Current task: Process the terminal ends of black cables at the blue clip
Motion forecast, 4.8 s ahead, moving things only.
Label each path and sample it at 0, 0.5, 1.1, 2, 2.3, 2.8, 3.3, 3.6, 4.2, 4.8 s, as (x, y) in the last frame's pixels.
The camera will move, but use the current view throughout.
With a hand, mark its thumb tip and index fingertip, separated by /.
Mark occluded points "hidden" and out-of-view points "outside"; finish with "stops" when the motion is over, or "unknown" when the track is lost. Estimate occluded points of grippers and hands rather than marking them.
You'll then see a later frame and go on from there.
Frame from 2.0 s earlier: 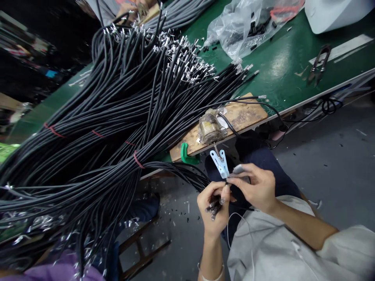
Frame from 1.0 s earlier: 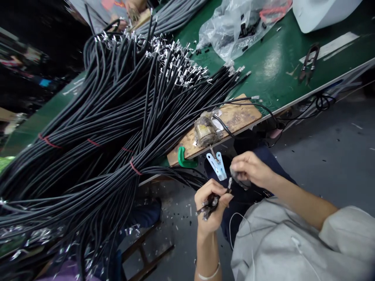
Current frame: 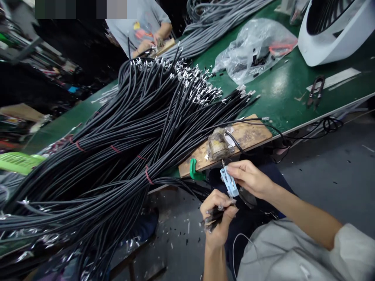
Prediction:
bunch of black cables: (217, 214) (219, 220) (229, 220) (229, 219) (224, 219) (220, 216) (220, 219) (219, 222) (218, 217) (228, 218)
left hand: (233, 206)/(230, 210) (239, 212)/(239, 212) (238, 207)/(238, 211) (238, 204)/(241, 222) (237, 205)/(238, 220) (230, 200)/(232, 203) (242, 216)/(240, 221) (241, 216)/(235, 219) (235, 210)/(235, 213) (237, 203)/(237, 205)
right hand: (223, 169)/(229, 182) (246, 171)/(243, 180) (242, 199)/(241, 209) (241, 187)/(238, 184) (236, 199)/(240, 199) (243, 213)/(241, 209) (242, 206)/(248, 217) (230, 173)/(238, 182) (239, 171)/(235, 182) (235, 192)/(239, 201)

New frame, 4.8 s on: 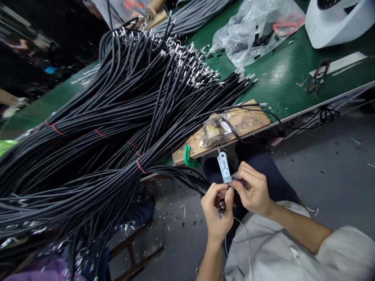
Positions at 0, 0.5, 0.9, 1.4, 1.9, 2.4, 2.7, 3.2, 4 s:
bunch of black cables: (222, 203) (217, 204) (215, 205) (219, 202) (217, 202) (213, 206) (211, 199) (208, 208) (211, 201)
left hand: (231, 189)/(232, 191) (227, 189)/(233, 205) (226, 188)/(233, 196) (231, 187)/(234, 193) (229, 187)/(234, 203) (232, 197)/(229, 200) (226, 192)/(224, 194) (223, 198)/(229, 198) (227, 202)/(222, 197)
right hand: (230, 179)/(234, 187) (233, 178)/(228, 182) (232, 183)/(232, 186) (236, 178)/(232, 170) (233, 184)/(238, 194) (225, 163)/(234, 171) (220, 155)/(222, 171) (240, 160)/(234, 167) (244, 183)/(242, 189)

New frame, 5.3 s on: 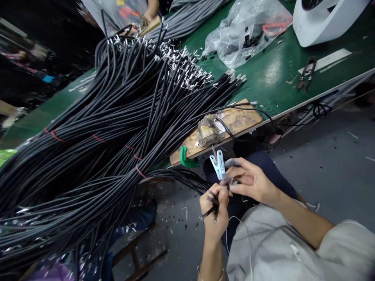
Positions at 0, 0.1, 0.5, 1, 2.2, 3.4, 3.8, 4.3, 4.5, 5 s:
bunch of black cables: (214, 202) (213, 203) (218, 204) (213, 204) (203, 201) (214, 205) (211, 205) (212, 206) (207, 200) (210, 208)
left hand: (224, 187)/(230, 199) (224, 186)/(230, 200) (227, 187)/(228, 194) (226, 186)/(230, 194) (220, 190)/(218, 193) (229, 193)/(226, 193) (225, 188)/(229, 197) (225, 188)/(227, 196) (225, 189)/(229, 194) (232, 195)/(227, 195)
right hand: (230, 187)/(225, 167) (228, 188)/(228, 168) (231, 182)/(231, 170) (230, 180)/(225, 179) (221, 156)/(215, 173) (225, 182)/(228, 188) (224, 179)/(224, 182) (226, 182)/(231, 177) (229, 184)/(231, 186) (222, 156)/(222, 162)

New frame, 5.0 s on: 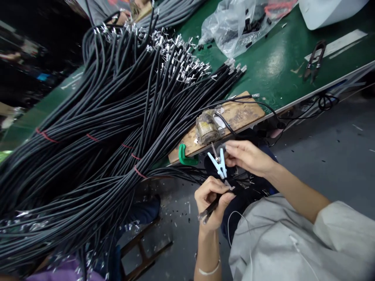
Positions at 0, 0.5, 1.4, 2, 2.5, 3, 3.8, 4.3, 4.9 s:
bunch of black cables: (212, 206) (208, 197) (218, 206) (216, 199) (222, 199) (215, 201) (215, 204) (214, 200) (207, 200)
left hand: (233, 193)/(228, 193) (224, 186)/(226, 185) (226, 185)/(231, 192) (232, 183)/(233, 188) (233, 180)/(234, 187) (227, 182)/(231, 192) (226, 182)/(228, 189) (233, 196)/(232, 202) (226, 192)/(221, 198)
right hand: (223, 154)/(223, 159) (223, 144)/(216, 168) (229, 176)/(227, 181) (234, 175)/(239, 157) (239, 173)/(232, 164) (227, 176)/(230, 167) (232, 173)/(225, 168) (237, 183)/(241, 195) (211, 155)/(222, 165)

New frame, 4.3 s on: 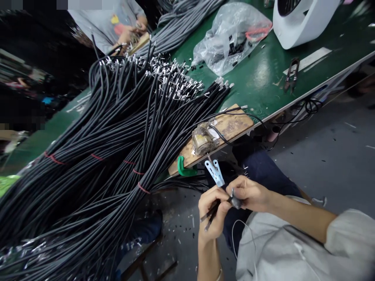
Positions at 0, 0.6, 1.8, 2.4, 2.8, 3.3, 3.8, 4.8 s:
bunch of black cables: (213, 208) (206, 210) (220, 203) (218, 208) (214, 211) stops
left hand: (230, 203)/(231, 209) (224, 200)/(220, 206) (235, 193)/(234, 201) (226, 194)/(229, 199) (218, 193)/(225, 210) (218, 193)/(221, 217) (224, 192)/(230, 208) (221, 195)/(228, 203)
right hand: (233, 190)/(239, 202) (207, 165)/(219, 173) (222, 203)/(222, 199) (227, 185)/(230, 197) (225, 184)/(226, 193) (222, 194)/(222, 190) (226, 189)/(227, 192) (231, 188)/(229, 187)

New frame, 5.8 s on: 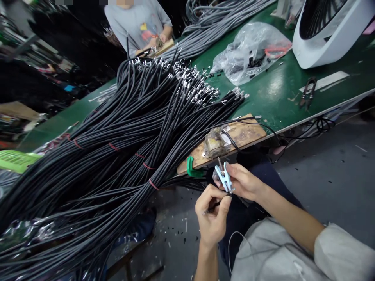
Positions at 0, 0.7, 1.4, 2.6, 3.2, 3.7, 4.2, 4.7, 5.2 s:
bunch of black cables: (214, 205) (230, 215) (212, 210) (226, 206) (225, 202) (225, 199) (224, 209) (218, 205) (218, 206)
left hand: (228, 196)/(227, 205) (239, 209)/(242, 214) (224, 199)/(224, 204) (234, 197)/(235, 200) (228, 196)/(232, 214) (227, 195)/(231, 208) (236, 209)/(235, 215) (228, 201)/(227, 206) (229, 204)/(230, 208)
right hand: (225, 163)/(221, 181) (238, 198)/(248, 205) (219, 166)/(223, 180) (236, 187)/(237, 196) (231, 195)/(235, 182) (229, 199)/(228, 194) (235, 201)/(241, 213) (225, 165)/(216, 182) (237, 164)/(228, 176)

